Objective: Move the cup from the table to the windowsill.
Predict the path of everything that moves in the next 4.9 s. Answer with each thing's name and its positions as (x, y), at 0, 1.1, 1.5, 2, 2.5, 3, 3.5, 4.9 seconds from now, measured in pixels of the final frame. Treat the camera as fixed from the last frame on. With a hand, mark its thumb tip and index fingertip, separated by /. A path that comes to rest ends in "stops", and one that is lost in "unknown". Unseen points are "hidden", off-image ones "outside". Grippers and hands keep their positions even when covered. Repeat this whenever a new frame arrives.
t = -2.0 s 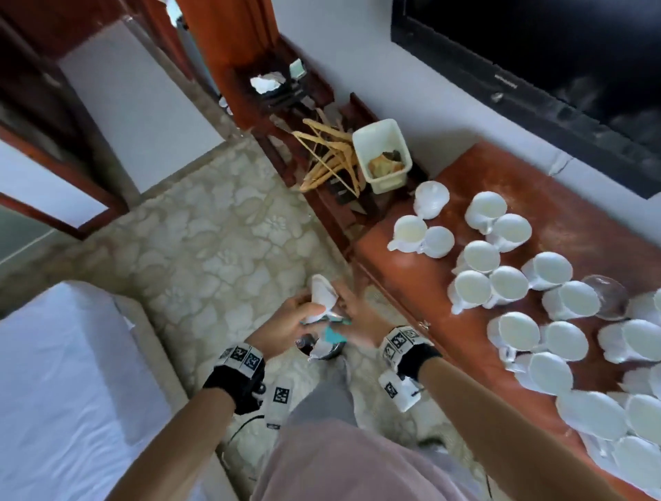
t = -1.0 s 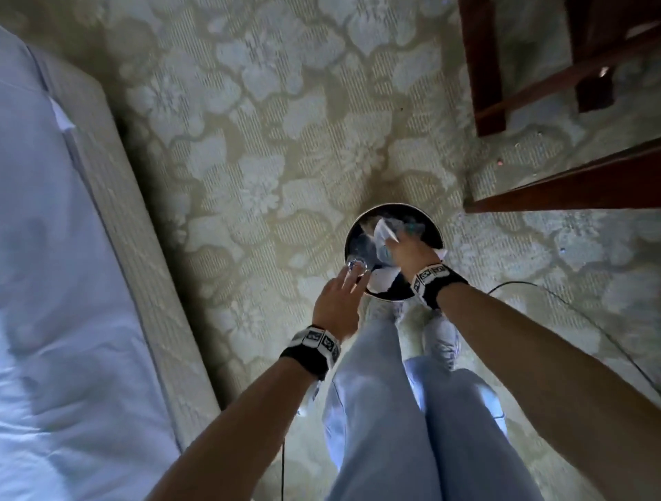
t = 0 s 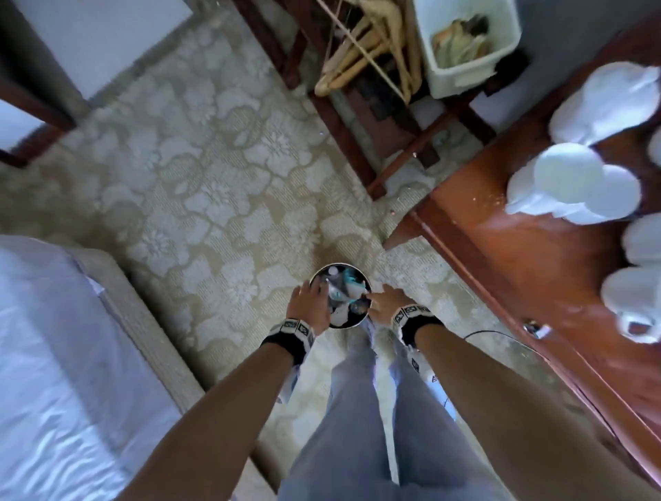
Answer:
left hand: (326, 307)/(323, 278) outside outside outside outside outside outside outside
right hand: (364, 302)/(366, 291) outside outside outside outside outside outside outside

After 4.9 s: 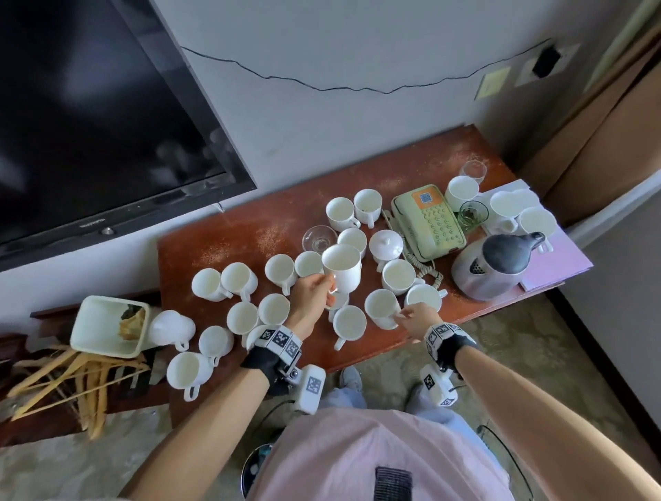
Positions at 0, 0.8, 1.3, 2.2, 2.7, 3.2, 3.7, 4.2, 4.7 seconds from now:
white mug: (342, 267) (476, 214) outside outside outside outside outside outside outside
white mug: (382, 308) (518, 242) outside outside outside outside outside outside outside
left hand: (328, 277)/(332, 290) (466, 232)/(476, 252) outside outside outside outside outside outside (554, 255)/(523, 222)
right hand: (395, 316)/(400, 323) (554, 259)/(548, 262) outside outside outside outside outside outside (642, 243)/(627, 214)

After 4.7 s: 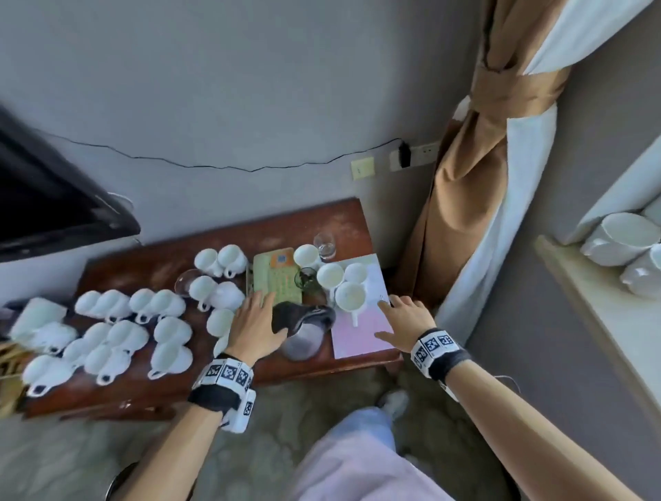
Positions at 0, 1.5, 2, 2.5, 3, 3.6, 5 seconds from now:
white mug: (226, 355) (226, 355) (227, 358) (225, 358) (209, 352) (302, 259) outside
wide white mug: (351, 297) (351, 297) (351, 298) (350, 299) (358, 308) (421, 254) outside
left hand: (285, 328)/(270, 295) (241, 379)/(240, 374) (233, 373)/(228, 378) (237, 373)/(242, 376) (214, 371)/(220, 374) (296, 278)/(307, 287) (660, 318)/(658, 328)
right hand: (374, 331)/(380, 301) (351, 323)/(359, 310) unknown

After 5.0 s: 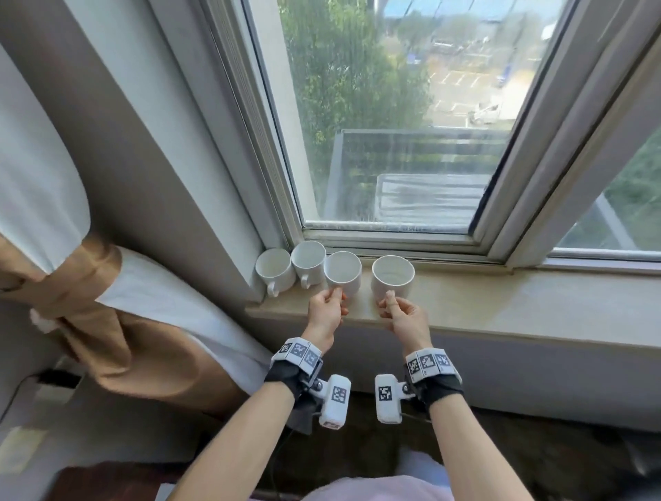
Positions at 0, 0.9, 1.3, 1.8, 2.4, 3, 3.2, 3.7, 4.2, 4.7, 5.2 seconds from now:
wide white mug: (393, 277) (381, 268) stops
left hand: (338, 289)/(344, 297) (338, 275)/(345, 286) (342, 279)/(348, 285) (349, 281)/(354, 286) (332, 310)/(318, 300) outside outside outside outside outside outside
right hand: (388, 291)/(379, 306) (374, 288)/(369, 301) (379, 284)/(374, 304) (378, 290)/(385, 292) (375, 263)/(378, 256) outside outside outside outside outside outside

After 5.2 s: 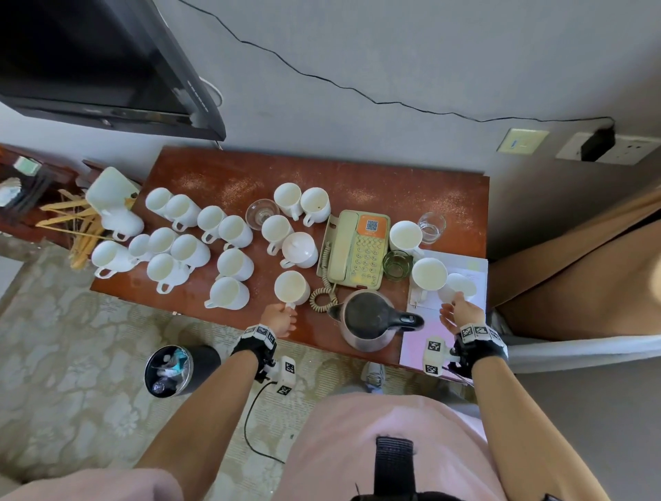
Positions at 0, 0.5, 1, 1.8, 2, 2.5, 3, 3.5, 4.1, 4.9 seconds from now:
white mug: (291, 288) (287, 285) (306, 258) outside outside outside outside outside outside outside
small white mug: (458, 289) (481, 260) (527, 267) outside hidden outside outside outside outside outside
left hand: (287, 310)/(295, 318) (284, 304)/(288, 310) (306, 293)/(316, 299) outside outside outside outside outside outside outside
right hand: (459, 295)/(447, 303) (483, 273)/(465, 281) (548, 297)/(519, 307) unknown

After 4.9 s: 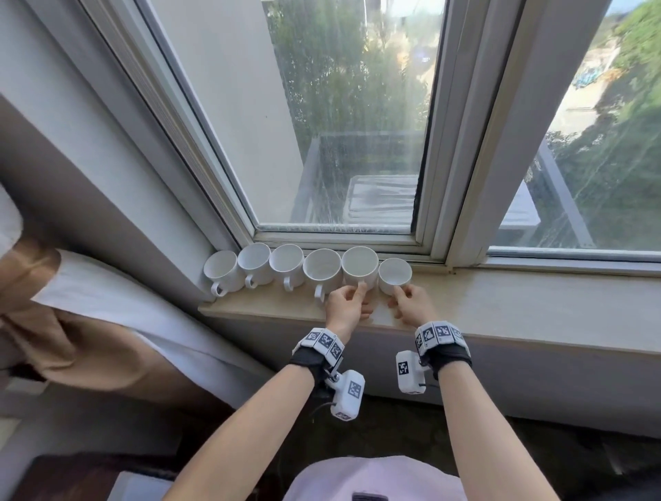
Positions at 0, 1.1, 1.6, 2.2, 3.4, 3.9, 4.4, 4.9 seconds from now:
white mug with lid: hidden outside outside outside outside outside outside (356, 422)
steel kettle with black lid: outside outside outside outside outside outside outside (449, 407)
left hand: (364, 282)/(367, 295) outside outside outside outside outside outside (364, 478)/(368, 482)
right hand: (393, 285)/(391, 296) outside/(82, 500) outside outside outside outside outside (537, 493)/(527, 495)

